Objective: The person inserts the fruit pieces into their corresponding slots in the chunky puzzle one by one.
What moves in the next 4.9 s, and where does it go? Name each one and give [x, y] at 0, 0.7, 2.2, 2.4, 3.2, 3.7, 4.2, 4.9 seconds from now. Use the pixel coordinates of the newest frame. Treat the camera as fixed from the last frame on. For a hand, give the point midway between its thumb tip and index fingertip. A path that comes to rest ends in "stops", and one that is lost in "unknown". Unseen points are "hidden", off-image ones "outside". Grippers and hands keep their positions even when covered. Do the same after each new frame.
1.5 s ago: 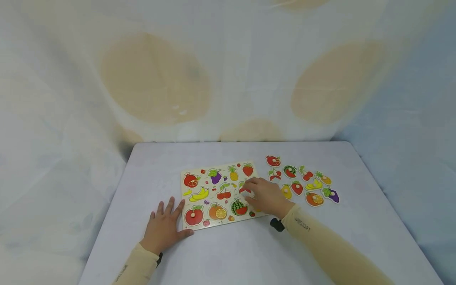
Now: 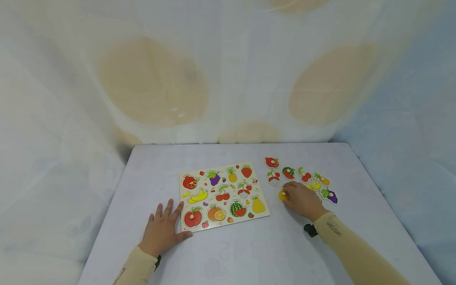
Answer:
yellow pear puzzle piece: [284, 195] [282, 195] [283, 197] [281, 198] [262, 205] stops
right hand: [284, 197] [282, 198] [282, 200] [280, 201] [261, 208] [258, 210] stops

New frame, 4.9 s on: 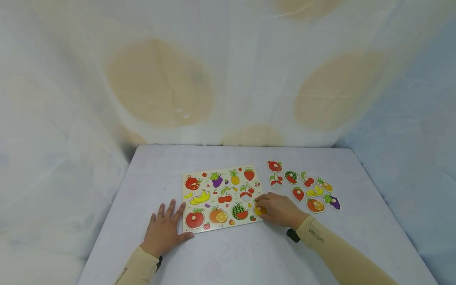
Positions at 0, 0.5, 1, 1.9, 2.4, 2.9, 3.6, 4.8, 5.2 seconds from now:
right hand: [258, 212] [258, 212] [259, 212] [299, 198] [297, 197] stops

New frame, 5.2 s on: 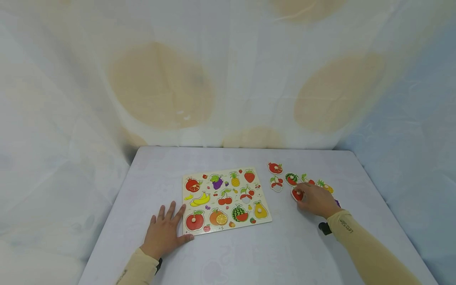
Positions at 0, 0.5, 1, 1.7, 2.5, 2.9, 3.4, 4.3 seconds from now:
strawberry puzzle piece: [298, 194] [290, 189] [278, 183] [260, 177] [251, 175] stops
right hand: [297, 196] [290, 192] [278, 186] [259, 179] [251, 178] [250, 178] [249, 178] [259, 176]

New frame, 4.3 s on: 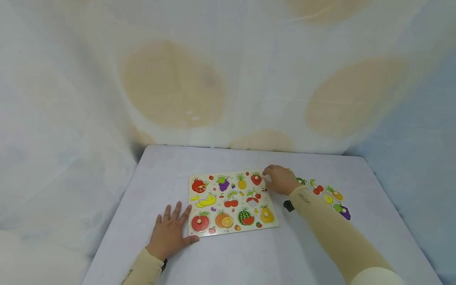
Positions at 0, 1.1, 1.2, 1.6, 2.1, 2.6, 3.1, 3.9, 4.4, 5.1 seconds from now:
red berry cluster puzzle piece: [284, 187] [284, 187] [284, 187] [283, 187] [284, 187] [284, 187] [284, 188] [290, 194] [289, 196] [269, 194]
right hand: [265, 179] [290, 189] [290, 189] [287, 190] [285, 190] [285, 190] [285, 191] [291, 198] [290, 200] [269, 197]

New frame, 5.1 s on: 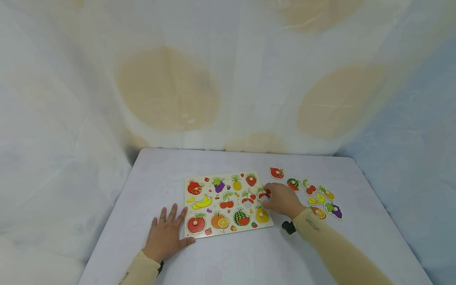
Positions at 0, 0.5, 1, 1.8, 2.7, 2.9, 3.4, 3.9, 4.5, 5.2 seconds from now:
red berry cluster puzzle piece: [264, 195] [250, 196] stops
right hand: [264, 198] [253, 199] [249, 203] [248, 202] [278, 202] [291, 207] [310, 215] [313, 216] stops

